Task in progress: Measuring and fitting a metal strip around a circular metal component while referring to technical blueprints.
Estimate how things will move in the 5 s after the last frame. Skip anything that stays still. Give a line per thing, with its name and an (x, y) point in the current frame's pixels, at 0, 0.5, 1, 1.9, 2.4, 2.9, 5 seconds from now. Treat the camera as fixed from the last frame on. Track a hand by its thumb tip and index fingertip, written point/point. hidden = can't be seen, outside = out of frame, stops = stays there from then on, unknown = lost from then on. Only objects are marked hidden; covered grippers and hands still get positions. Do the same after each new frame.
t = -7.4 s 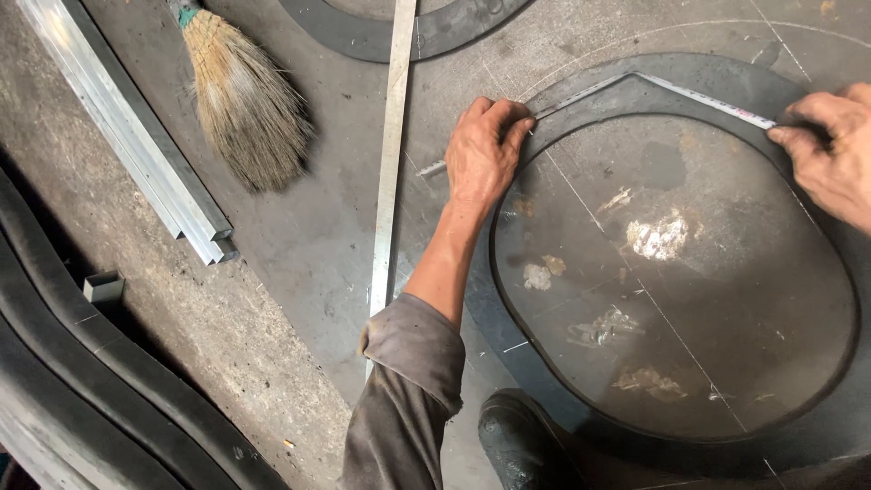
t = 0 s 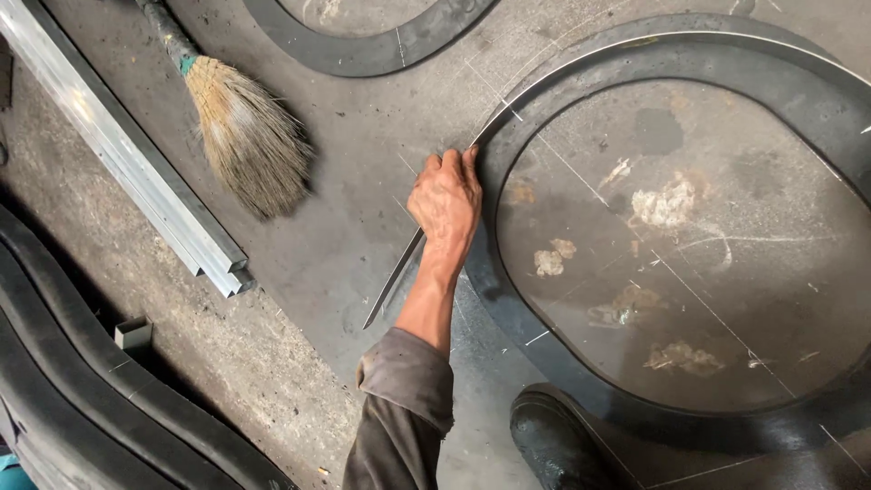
long steel ruler: (612, 46) (611, 39) (640, 38) (606, 41) (624, 35) (654, 38) (631, 146)
left hand: (472, 152)/(457, 170) (466, 152)/(453, 173) (465, 155)/(451, 173) (464, 146)/(448, 170) (467, 146)/(451, 170) (432, 120)/(409, 137) (471, 164)/(429, 155)

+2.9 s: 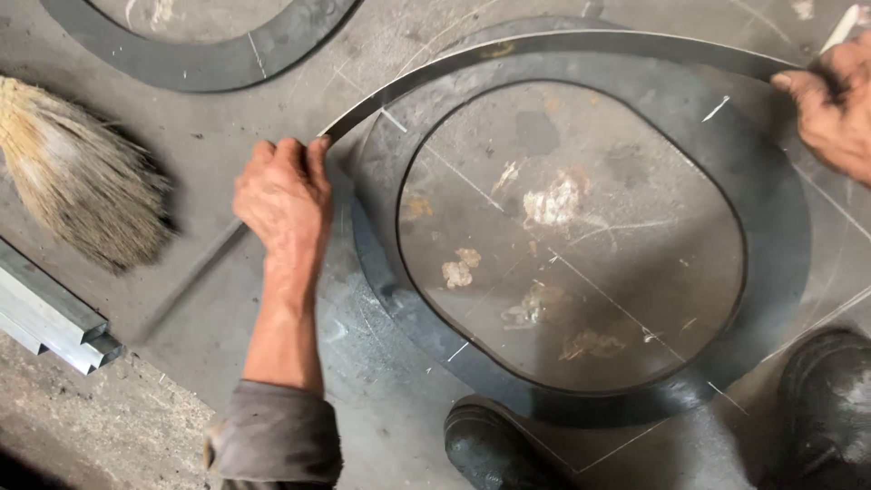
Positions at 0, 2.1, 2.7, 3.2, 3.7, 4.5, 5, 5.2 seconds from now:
long steel ruler: (524, 44) (525, 148) (508, 159) (526, 148) (554, 166) stops
left hand: (323, 142)/(300, 163) (374, 185)/(326, 180) (405, 185)/(356, 177) (510, 182)/(456, 172) (529, 189)/(479, 184) (521, 192)/(473, 186) stops

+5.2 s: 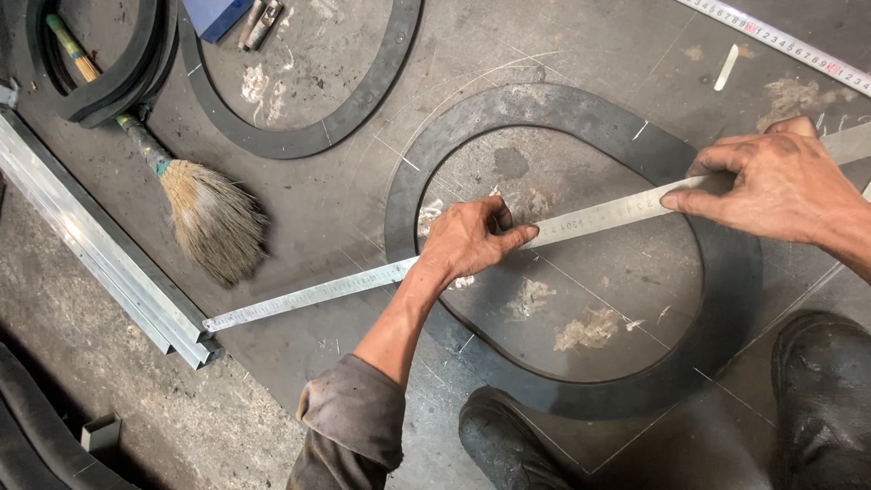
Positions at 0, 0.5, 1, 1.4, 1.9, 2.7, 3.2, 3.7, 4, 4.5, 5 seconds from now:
long steel ruler: (572, 223) (570, 224) (566, 225) (568, 228) (591, 229) (593, 235) (585, 237) (577, 237) (574, 236) stops
left hand: (535, 237)/(504, 235) (534, 238)/(504, 235) (532, 237)/(501, 233) (533, 239)/(506, 232) (591, 240)/(568, 236) (574, 249)/(549, 254) (536, 252)/(520, 258) (540, 250)/(524, 256) (540, 248)/(522, 255) (539, 245)/(520, 253) (542, 252)/(513, 254)
right hand: (677, 218)/(712, 190) (673, 220)/(706, 191) (673, 218)/(705, 189) (673, 220)/(707, 190) (648, 229)/(681, 204) (652, 236)/(686, 208) (663, 233)/(696, 203) (666, 233)/(702, 202) (668, 231)/(705, 197) (667, 228)/(705, 192) (663, 227)/(699, 198)

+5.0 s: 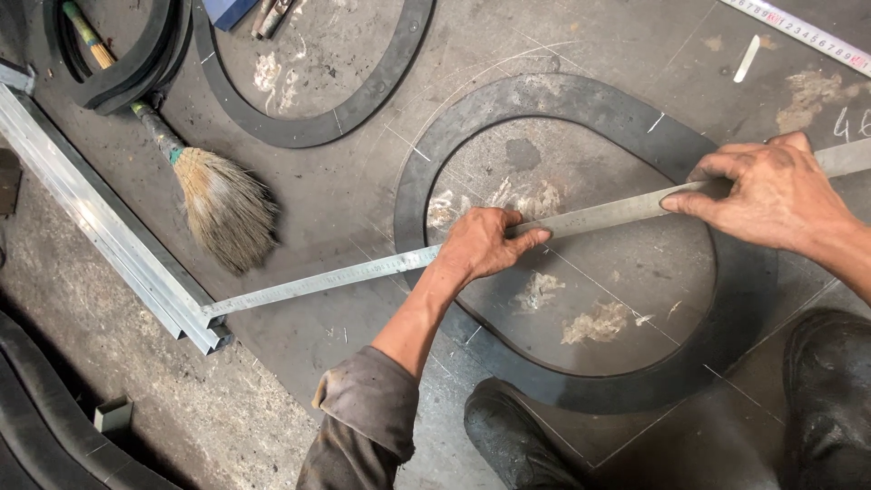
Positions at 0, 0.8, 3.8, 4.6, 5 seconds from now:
long steel ruler: (578, 220) (549, 215) (552, 124) (681, 281) (667, 313)
left hand: (548, 242)/(519, 243) (452, 240)/(426, 232) (436, 170)/(415, 185) (528, 268)/(499, 270) (534, 311)/(509, 317)
right hand: (672, 218)/(709, 189) (713, 194)/(760, 174) unknown

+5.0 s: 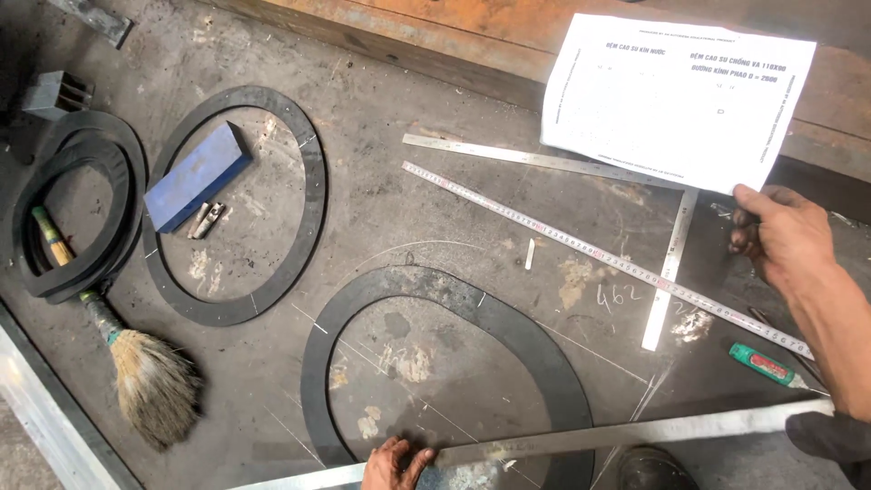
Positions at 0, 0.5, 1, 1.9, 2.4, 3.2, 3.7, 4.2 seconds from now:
long steel ruler: (538, 445) (480, 443) stops
white blueprint sheet: (675, 102) (565, 351) (540, 376) (526, 372) stops
left hand: (428, 452)/(411, 457) (510, 359)/(505, 356) (477, 362)/(477, 358) (488, 354)/(446, 340) (501, 335)/(440, 322) stops
right hand: (740, 193)/(743, 203) (596, 469)/(588, 481) outside/(603, 487) (606, 479)/(598, 434) (602, 477)/(597, 435) (594, 475)/(588, 436) stops

